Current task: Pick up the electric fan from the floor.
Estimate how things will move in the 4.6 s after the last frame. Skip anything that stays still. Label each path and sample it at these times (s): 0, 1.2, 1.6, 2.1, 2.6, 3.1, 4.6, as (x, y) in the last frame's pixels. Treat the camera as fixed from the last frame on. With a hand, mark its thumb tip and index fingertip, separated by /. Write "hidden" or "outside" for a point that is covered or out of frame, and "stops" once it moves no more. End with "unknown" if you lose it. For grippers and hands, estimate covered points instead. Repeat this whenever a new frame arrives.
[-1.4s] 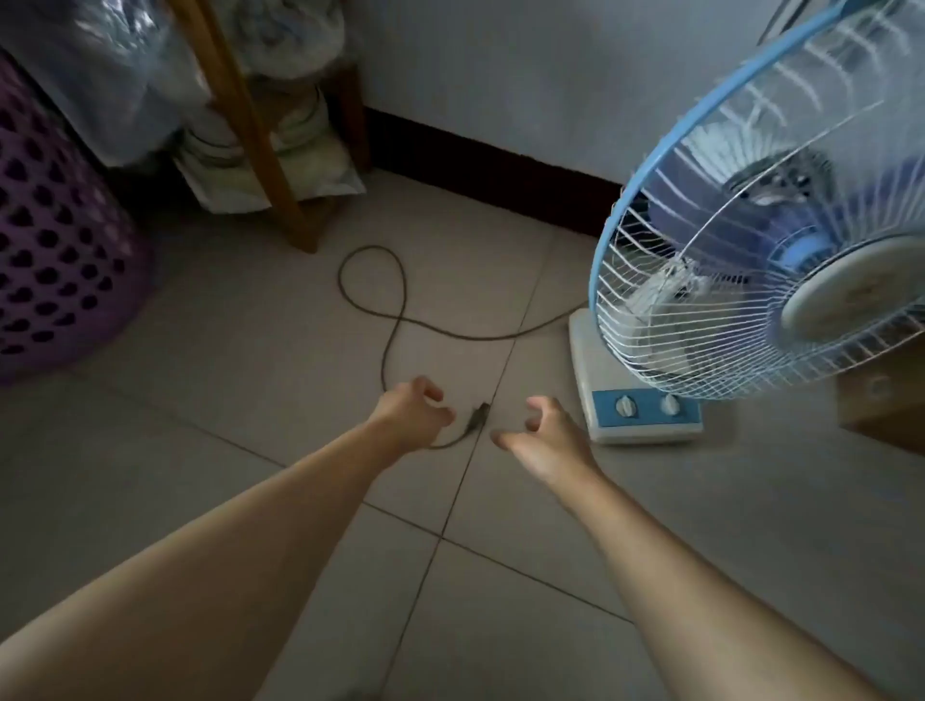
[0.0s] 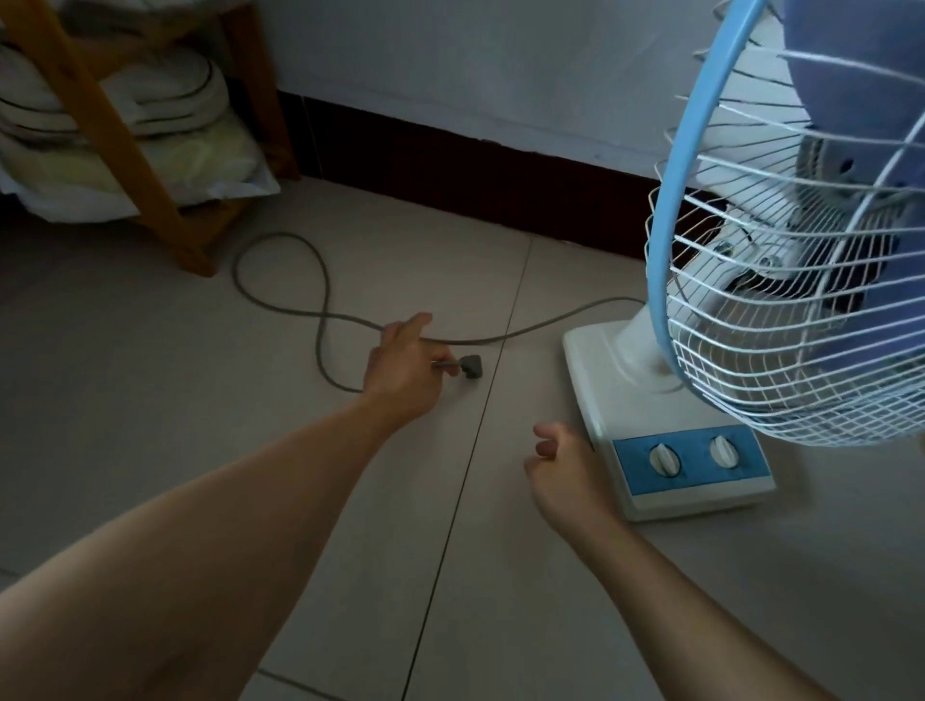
white and blue electric fan: (766, 238) (727, 226) (691, 220) (664, 212) (660, 215) (668, 211) hidden
grey power cord with plug: (467, 366) (555, 401) (558, 402) (534, 380) (528, 378) (526, 395) hidden
left hand: (432, 364)/(452, 365) (576, 420)/(582, 436) (588, 420)/(584, 432) (585, 394)/(560, 411) (592, 391)/(533, 397) (595, 401)/(536, 408) unknown
right hand: (533, 455)/(532, 418) (666, 454)/(716, 428) (681, 429)/(749, 414) (663, 412)/(711, 445) (653, 410)/(696, 448) (661, 427)/(683, 468) unknown

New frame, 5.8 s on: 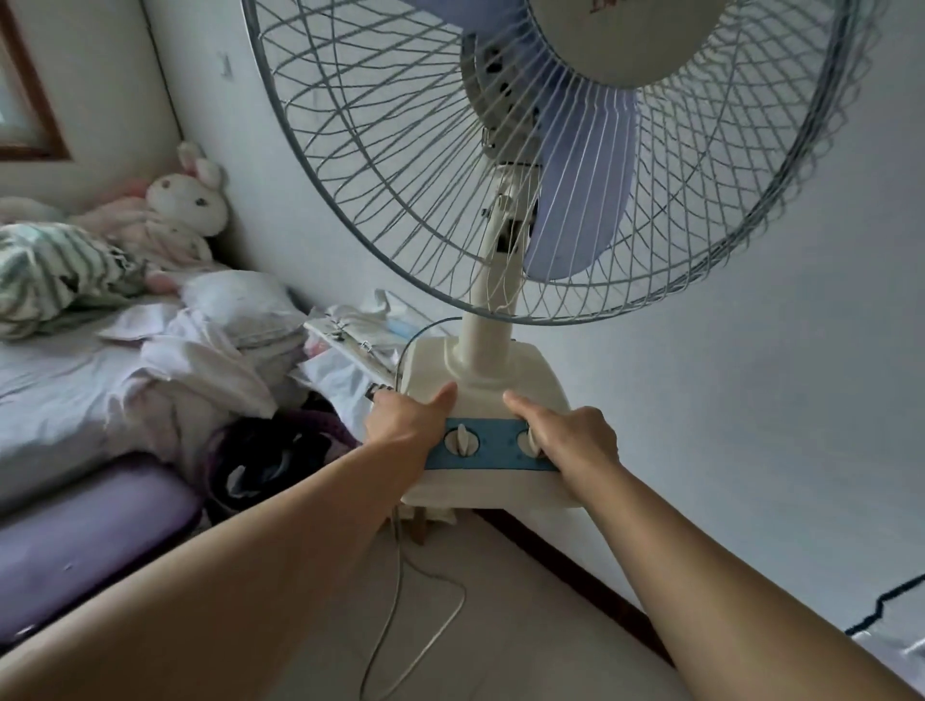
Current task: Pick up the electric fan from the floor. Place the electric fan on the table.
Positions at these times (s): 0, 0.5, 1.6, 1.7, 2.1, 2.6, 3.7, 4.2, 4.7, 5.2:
white and blue electric fan: (513, 188) (172, 121) hidden hidden hidden hidden hidden hidden hidden hidden
grey power cord with plug: (377, 392) outside hidden hidden hidden hidden hidden hidden hidden hidden
left hand: (450, 379)/(404, 404) (152, 427)/(94, 477) unknown
right hand: (501, 389)/(547, 424) (212, 433)/(301, 461) unknown

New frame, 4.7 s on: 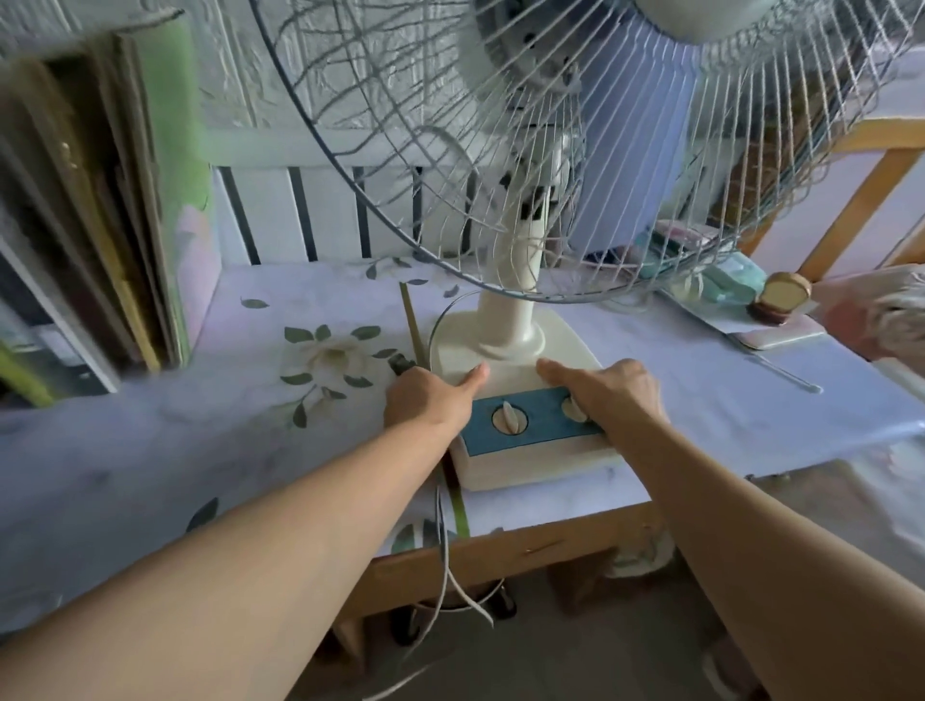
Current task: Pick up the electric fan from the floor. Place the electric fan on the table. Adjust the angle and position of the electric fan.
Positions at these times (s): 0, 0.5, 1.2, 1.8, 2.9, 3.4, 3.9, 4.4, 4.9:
white and blue electric fan: (542, 159) (550, 162) (562, 151) (579, 126) (586, 146) (602, 157) (599, 159) (636, 174) (629, 172)
grey power cord with plug: (400, 364) (412, 368) (393, 373) (371, 378) (328, 375) stops
left hand: (484, 359)/(438, 398) (511, 364)/(458, 395) (463, 416)/(453, 421) (311, 300)/(315, 323) (429, 294)/(432, 239) (537, 253)/(540, 231) (544, 259)/(524, 223) (589, 267)/(543, 228) (579, 296)/(554, 239)
right hand: (540, 362)/(585, 394) (561, 352)/(607, 377) (541, 384)/(601, 368) (445, 398)/(545, 358) (444, 402)/(527, 371) (495, 416)/(517, 361) (523, 405)/(532, 359) (626, 424)/(597, 358) (589, 411)/(577, 358)

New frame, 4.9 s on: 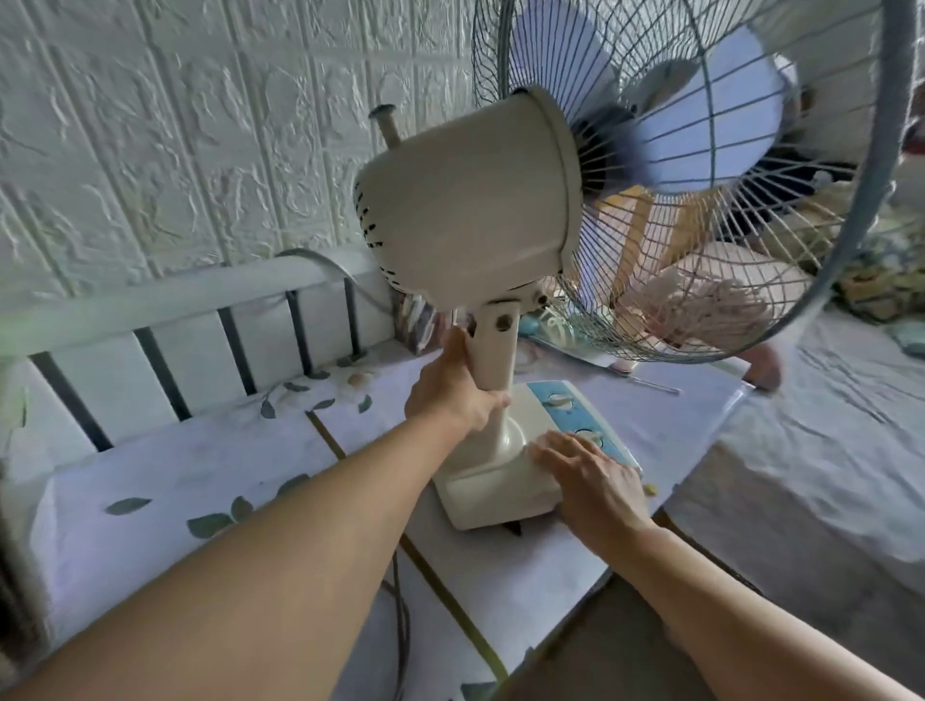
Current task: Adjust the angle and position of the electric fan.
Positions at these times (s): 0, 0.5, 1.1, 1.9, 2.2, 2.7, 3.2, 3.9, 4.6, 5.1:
white and blue electric fan: (513, 275) (506, 259) (504, 254) (507, 271) (513, 264) (528, 252) (528, 252) (549, 231) (556, 238) (576, 241)
left hand: (513, 392)/(470, 344) (496, 381)/(471, 327) (490, 374)/(470, 326) (507, 342)/(471, 328) (518, 346)/(472, 329) (512, 383)/(454, 344) (399, 319)/(378, 285) (354, 243)/(391, 231) (394, 231)/(432, 215) (439, 246)/(460, 214)
right hand: (552, 488)/(522, 442) (531, 482)/(521, 429) (509, 482)/(513, 419) (555, 462)/(523, 420) (565, 444)/(528, 411) (537, 451)/(556, 368) (453, 300)/(589, 223) (363, 163)/(540, 213) (400, 173)/(563, 212) (475, 202)/(605, 209)

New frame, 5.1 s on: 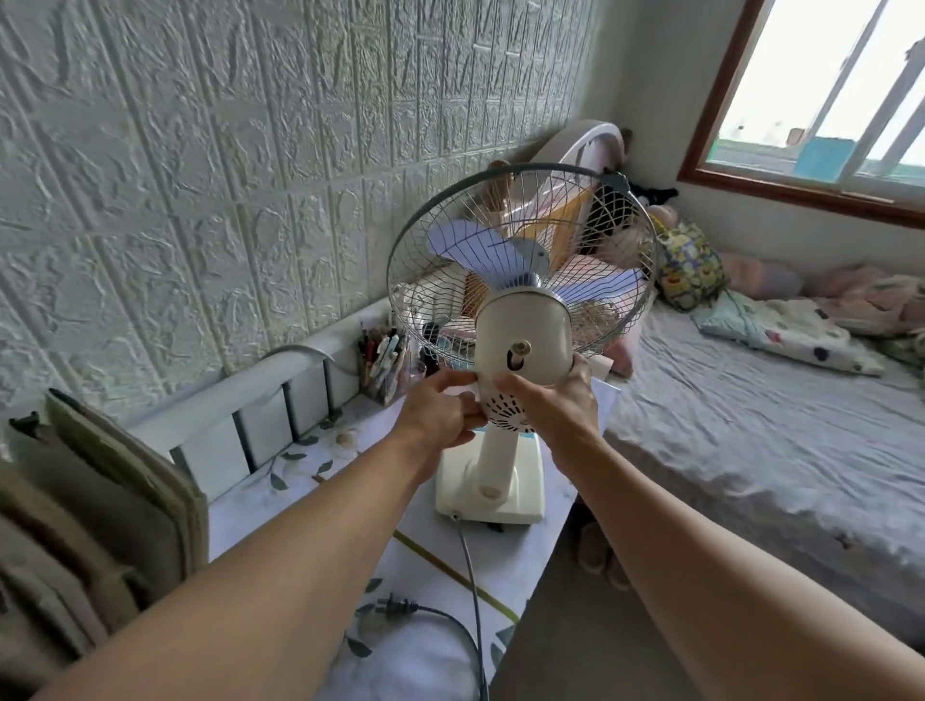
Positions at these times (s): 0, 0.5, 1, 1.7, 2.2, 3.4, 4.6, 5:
white and blue electric fan: (520, 343) (528, 344) (530, 347) (543, 341) stops
left hand: (475, 397)/(482, 375) (473, 397)/(478, 374) (459, 404)/(466, 387) (494, 392)/(500, 387) (500, 396)/(506, 391) (501, 391)/(501, 407) (508, 388)/(501, 408) (510, 389)/(502, 405)
right hand: (495, 374)/(552, 356) (487, 373)/(562, 356) (498, 375)/(557, 353) (527, 378)/(565, 349) (527, 377)/(566, 349) (527, 377)/(561, 349) (527, 374)/(565, 347) (528, 365)/(562, 345)

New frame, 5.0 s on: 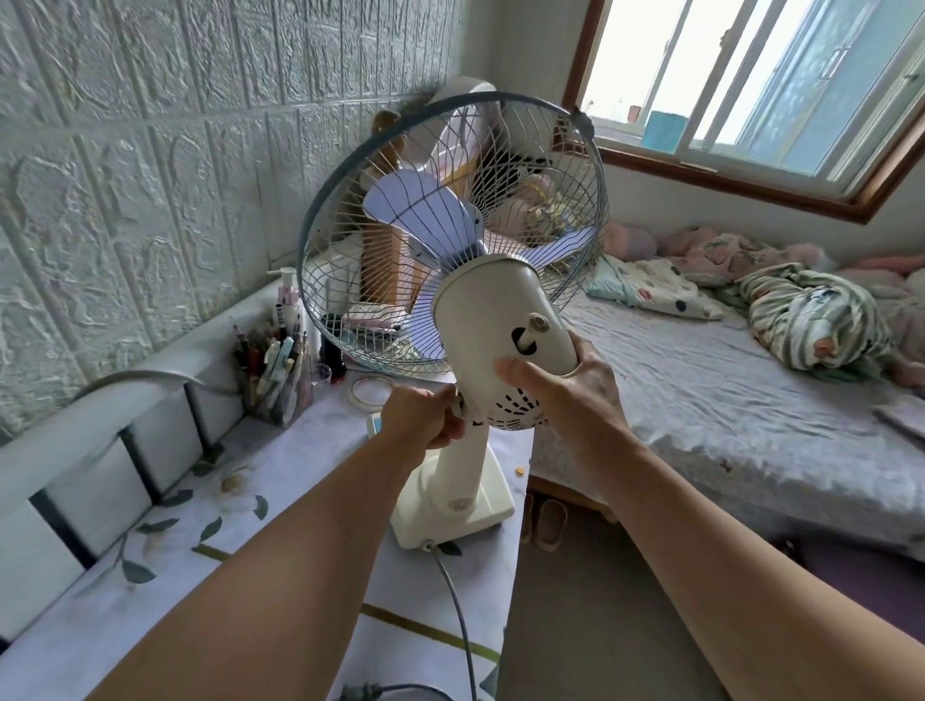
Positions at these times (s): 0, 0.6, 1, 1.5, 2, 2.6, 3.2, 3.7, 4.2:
white and blue electric fan: (484, 321) (481, 315) (475, 314) (470, 313) stops
left hand: (457, 390)/(453, 412) (458, 390)/(456, 412) (454, 387)/(453, 409) (454, 387)/(453, 406) (462, 400)/(454, 404) (460, 405)/(449, 403) (445, 402)/(446, 401) (458, 400)/(448, 396) (458, 380)/(466, 428)
right hand: (502, 365)/(528, 332) (489, 330)/(520, 322) (484, 327)/(514, 319) (473, 309)/(505, 318) (473, 315)/(502, 320) stops

